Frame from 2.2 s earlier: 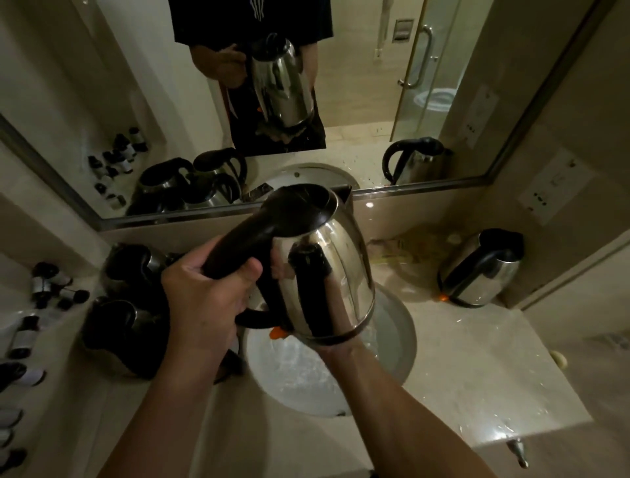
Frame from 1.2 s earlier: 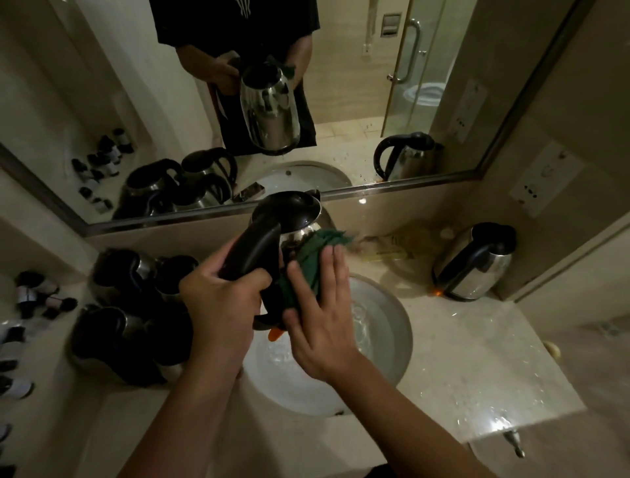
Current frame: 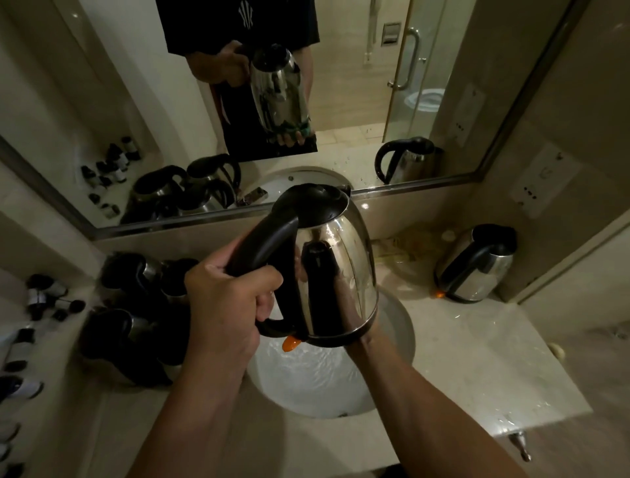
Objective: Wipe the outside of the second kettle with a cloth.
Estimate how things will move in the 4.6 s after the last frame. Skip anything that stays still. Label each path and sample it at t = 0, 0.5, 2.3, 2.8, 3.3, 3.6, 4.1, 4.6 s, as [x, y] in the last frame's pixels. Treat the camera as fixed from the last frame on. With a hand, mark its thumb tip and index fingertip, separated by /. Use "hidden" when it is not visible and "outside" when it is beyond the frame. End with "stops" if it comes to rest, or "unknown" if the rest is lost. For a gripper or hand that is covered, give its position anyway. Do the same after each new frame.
polished steel kettle with orange switch: [317, 264] [330, 266] [326, 273] [351, 325] [316, 262] [305, 281] [306, 303] [332, 331]
green cloth: [332, 329] [321, 354] [361, 188] [340, 278] [319, 363] [342, 344] [337, 252] [340, 269]
left hand: [278, 279]/[276, 235] [296, 282]/[298, 237] [269, 290]/[282, 243] [286, 325]/[311, 275] [266, 285]/[275, 238] [278, 300]/[277, 245] [292, 323]/[295, 265] [330, 337]/[333, 288]
right hand: [350, 296]/[306, 284] [323, 302]/[282, 303] [361, 180]/[331, 187] unknown

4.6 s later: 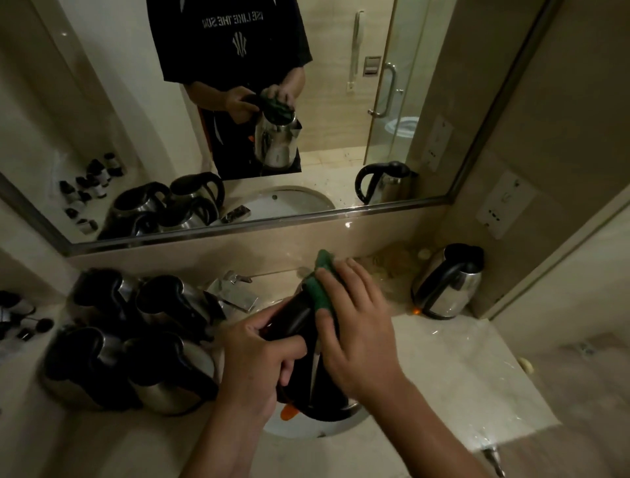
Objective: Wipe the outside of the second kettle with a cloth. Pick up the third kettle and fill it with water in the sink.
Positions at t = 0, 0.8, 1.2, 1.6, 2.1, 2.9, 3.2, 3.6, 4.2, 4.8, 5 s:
polished steel kettle with orange switch: [310, 347] [388, 300] [392, 279] [402, 276] [398, 282] stops
green cloth: [320, 286] [406, 322] [403, 320] [416, 330] [418, 324] [434, 370] stops
brushed steel kettle with red switch: [167, 373] [167, 373] [167, 373] [167, 373] [167, 373] [167, 373] [167, 373] [186, 368] [207, 405] [237, 397] [252, 387]
left hand: [307, 351]/[310, 304] [379, 306]/[380, 275] [384, 288]/[382, 265] [393, 292]/[392, 268] [392, 302]/[386, 276] [318, 374]/[307, 362] [204, 403]/[185, 410] [196, 381]/[216, 379] [145, 452]/[169, 462] [180, 415]/[165, 396] [216, 399]/[190, 381]
right hand: [324, 304]/[323, 269] [415, 315]/[426, 291] [414, 303]/[419, 280] [423, 302]/[428, 280] [429, 298]/[433, 275] [355, 335]/[360, 326] [280, 361]/[272, 353] [240, 376]/[233, 373] [243, 386]/[235, 382] [251, 381]/[243, 377] [253, 358]/[245, 351]

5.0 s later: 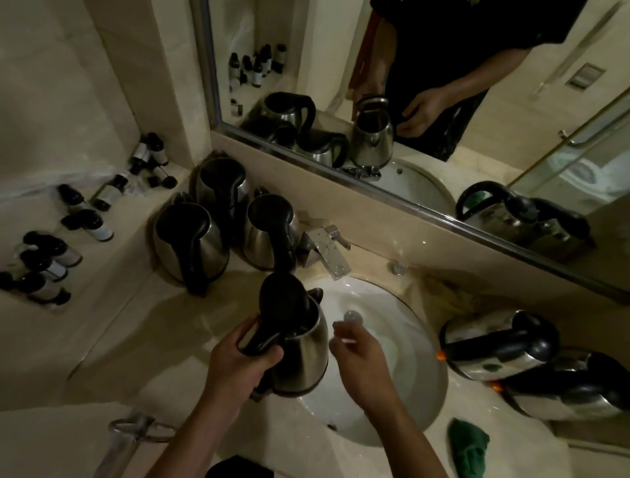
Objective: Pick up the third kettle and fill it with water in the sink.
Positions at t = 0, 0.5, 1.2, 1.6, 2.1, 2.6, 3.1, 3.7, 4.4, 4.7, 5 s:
brushed steel kettle with red switch: [294, 340] [312, 341] [328, 330] [316, 322] [316, 323] [314, 319] [318, 321] [320, 322] [319, 321] [316, 318] [317, 310]
left hand: [282, 350]/[265, 315] [303, 349]/[297, 310] [317, 338]/[318, 301] [314, 319]/[307, 302] [313, 311]/[296, 307] [310, 314]/[292, 307] [310, 316]/[294, 308] [308, 321]/[294, 315] [307, 321]/[296, 311] [306, 322]/[289, 316] [307, 320]/[288, 314]
right hand: [333, 336]/[328, 325] [342, 251]/[337, 264] [340, 315]/[346, 283] [312, 326]/[343, 278] [315, 326]/[341, 289] [316, 324]/[356, 274] [321, 328]/[361, 279] [323, 330]/[358, 281] [324, 326]/[353, 277] [322, 323]/[352, 278] [321, 325]/[361, 284]

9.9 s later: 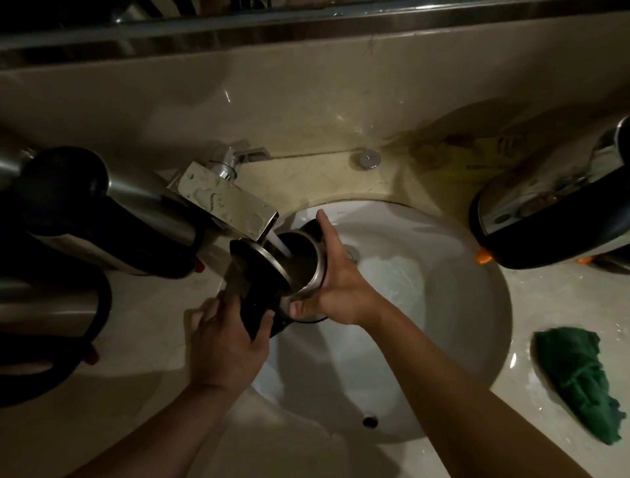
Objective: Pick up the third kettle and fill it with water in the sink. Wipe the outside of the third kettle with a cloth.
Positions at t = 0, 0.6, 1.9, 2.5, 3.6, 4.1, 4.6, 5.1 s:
green cloth: [578, 379] [578, 379] [578, 379] [578, 379] [578, 379] [578, 379] [584, 370] [584, 414]
brushed steel kettle with red switch: [285, 272] [284, 272] [282, 272] [283, 272] [305, 294] [301, 307] [320, 319] [318, 353]
left hand: [267, 313]/[245, 310] [267, 312]/[243, 300] [266, 314]/[244, 302] [268, 312]/[246, 298] [264, 331]/[252, 321] [262, 359]/[255, 330] [339, 361]/[324, 377] [315, 367]/[293, 402]
right hand: [293, 314]/[322, 217] [287, 312]/[315, 211] [289, 313]/[313, 214] [290, 313]/[315, 214] [276, 208]/[273, 187] [332, 328]/[318, 280] [556, 413]/[548, 345] [596, 336]/[546, 356]

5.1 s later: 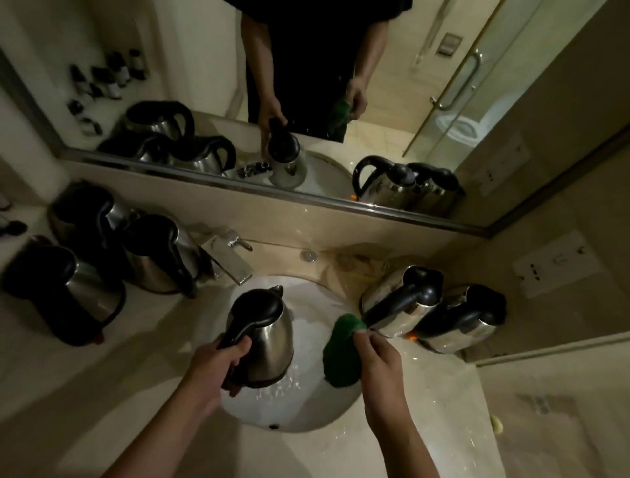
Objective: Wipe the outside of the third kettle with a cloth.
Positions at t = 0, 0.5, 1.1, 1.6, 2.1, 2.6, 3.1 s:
green cloth: [344, 351] [303, 247] [277, 256] [257, 294] [271, 279] [267, 317] [249, 225]
brushed steel kettle with red switch: [259, 337] [256, 304] [239, 292] [238, 296] [238, 295] [225, 281] [211, 285]
left hand: [256, 343]/[241, 360] [252, 309]/[229, 342] [240, 295]/[226, 329] [240, 297]/[226, 328] [239, 297]/[224, 326] [207, 284]/[201, 319] [207, 290]/[191, 326]
right hand: [356, 330]/[344, 340] [303, 246]/[300, 238] [271, 259]/[279, 225] [244, 320]/[243, 272] [268, 281]/[271, 242] [252, 337]/[260, 297] [242, 231]/[244, 196]

